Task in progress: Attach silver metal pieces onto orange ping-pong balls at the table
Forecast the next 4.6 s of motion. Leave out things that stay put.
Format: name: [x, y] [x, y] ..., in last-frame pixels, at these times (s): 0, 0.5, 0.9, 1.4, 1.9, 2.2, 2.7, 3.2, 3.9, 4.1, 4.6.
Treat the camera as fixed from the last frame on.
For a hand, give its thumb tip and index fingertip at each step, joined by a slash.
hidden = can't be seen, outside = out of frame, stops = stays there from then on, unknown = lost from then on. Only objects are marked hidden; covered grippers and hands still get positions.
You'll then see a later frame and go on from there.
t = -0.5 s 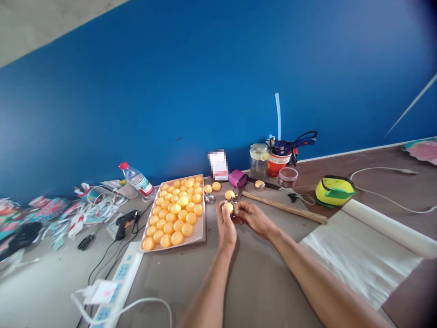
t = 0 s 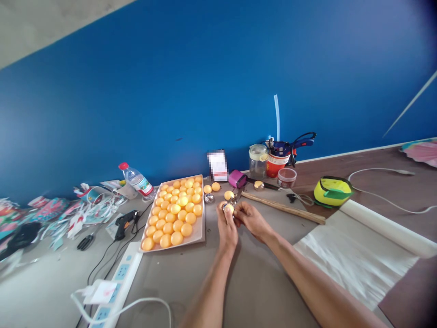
orange ping-pong ball with silver studs: [229, 209] [222, 205] [221, 205] [223, 202] [223, 202] [223, 202] [224, 201] [225, 202] [228, 202] stops
left hand: [227, 207]/[229, 205] [225, 203]/[224, 201] [228, 203]/[224, 201] [220, 202]/[222, 196] [220, 202]/[222, 198] [220, 202]/[221, 198] [222, 203]/[221, 198] [223, 202]/[224, 198] [226, 203]/[226, 198] stops
right hand: [232, 212]/[237, 215] [246, 205]/[243, 205] [247, 209]/[242, 205] [248, 206]/[245, 205] [250, 206]/[247, 207] [250, 206]/[246, 207] [240, 207]/[237, 205] [240, 205]/[241, 206] [236, 206]/[238, 206] stops

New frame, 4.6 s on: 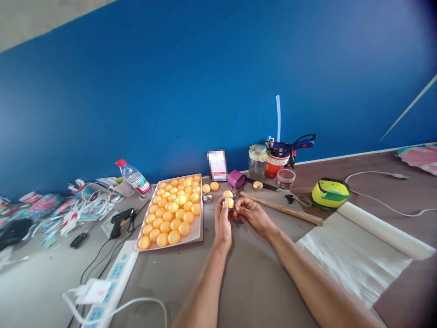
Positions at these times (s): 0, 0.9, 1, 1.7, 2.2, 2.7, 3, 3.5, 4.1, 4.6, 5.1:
orange ping-pong ball with silver studs: [229, 202] [220, 201] [219, 201] [221, 201] [224, 200] [228, 202] [228, 203] [228, 204] [228, 205] [229, 206] [220, 200]
left hand: [227, 204]/[226, 198] [218, 202]/[217, 197] [218, 201]/[216, 197] [218, 201]/[217, 197] [220, 202]/[222, 197] [226, 204]/[226, 199] [226, 205]/[226, 199] [226, 205]/[226, 200] [226, 207]/[226, 202] [227, 207]/[227, 202] [215, 202]/[221, 200]
right hand: [235, 207]/[238, 209] [242, 206]/[238, 204] [243, 206]/[239, 204] [241, 208]/[239, 210] [235, 207]/[234, 206] [234, 206]/[236, 208] [234, 207]/[236, 209] [234, 207]/[236, 210] [233, 208]/[237, 210] [232, 206]/[238, 210] [246, 199]/[244, 200]

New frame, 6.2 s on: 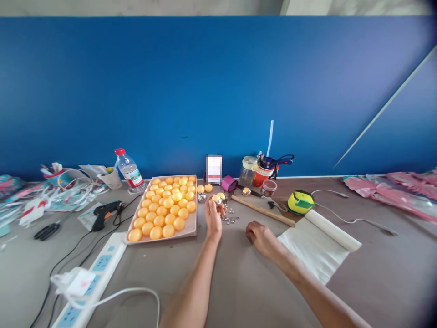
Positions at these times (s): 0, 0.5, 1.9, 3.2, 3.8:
small silver metal piece: [236, 220] [223, 202] hidden hidden hidden
left hand: [212, 199]/[216, 198] [210, 198]/[209, 194] [222, 201]/[219, 195] [226, 204]/[221, 197] [217, 198]/[215, 198]
right hand: [250, 232]/[248, 236] [225, 200]/[225, 203] [228, 200]/[228, 203] [228, 202]/[230, 207] [234, 206]/[230, 206]

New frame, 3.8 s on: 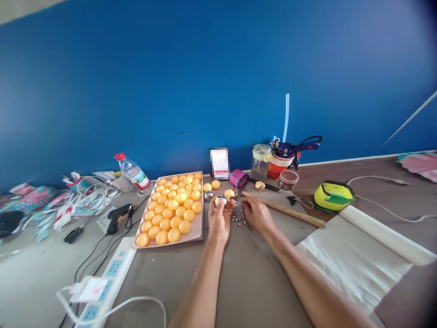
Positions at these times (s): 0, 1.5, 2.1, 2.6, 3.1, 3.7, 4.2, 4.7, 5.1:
orange ping-pong ball with silver studs: [221, 200] [224, 199] [228, 200] [229, 203] [228, 202] [223, 200] [224, 201] [225, 201] [228, 202]
right hand: [245, 204]/[241, 204] [236, 204]/[235, 202] [236, 203]/[237, 205] [237, 205]/[239, 207] [236, 202]/[238, 205] [242, 205]/[238, 206] [243, 208]/[240, 209] [242, 200]/[241, 201] [236, 203]/[237, 203]

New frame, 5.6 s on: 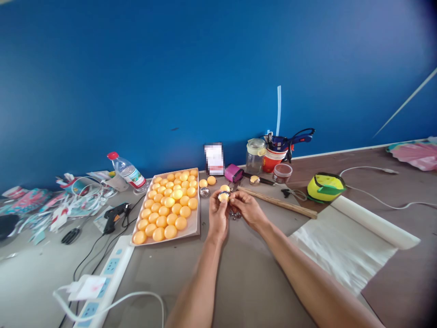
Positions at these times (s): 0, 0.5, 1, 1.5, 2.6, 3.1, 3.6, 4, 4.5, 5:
right hand: [230, 199]/[232, 201] [231, 197]/[234, 199] [236, 202]/[232, 199] [234, 202]/[230, 202] [231, 197]/[232, 198] [230, 198]/[232, 201] [230, 199]/[235, 200] [239, 198]/[235, 199] [240, 208]/[233, 204] [235, 200]/[232, 203]

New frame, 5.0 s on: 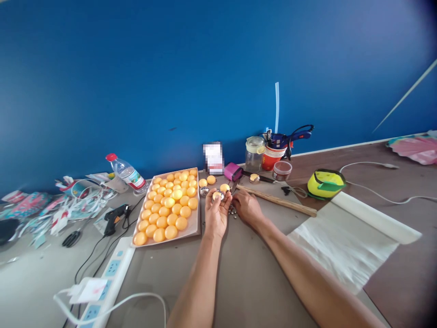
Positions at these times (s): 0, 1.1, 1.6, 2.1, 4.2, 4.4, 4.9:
left hand: [220, 195]/[216, 191] [225, 198]/[222, 190] [227, 198]/[225, 191] [222, 196]/[219, 190] [228, 198]/[222, 191] [223, 196]/[216, 193] [222, 196]/[214, 193]

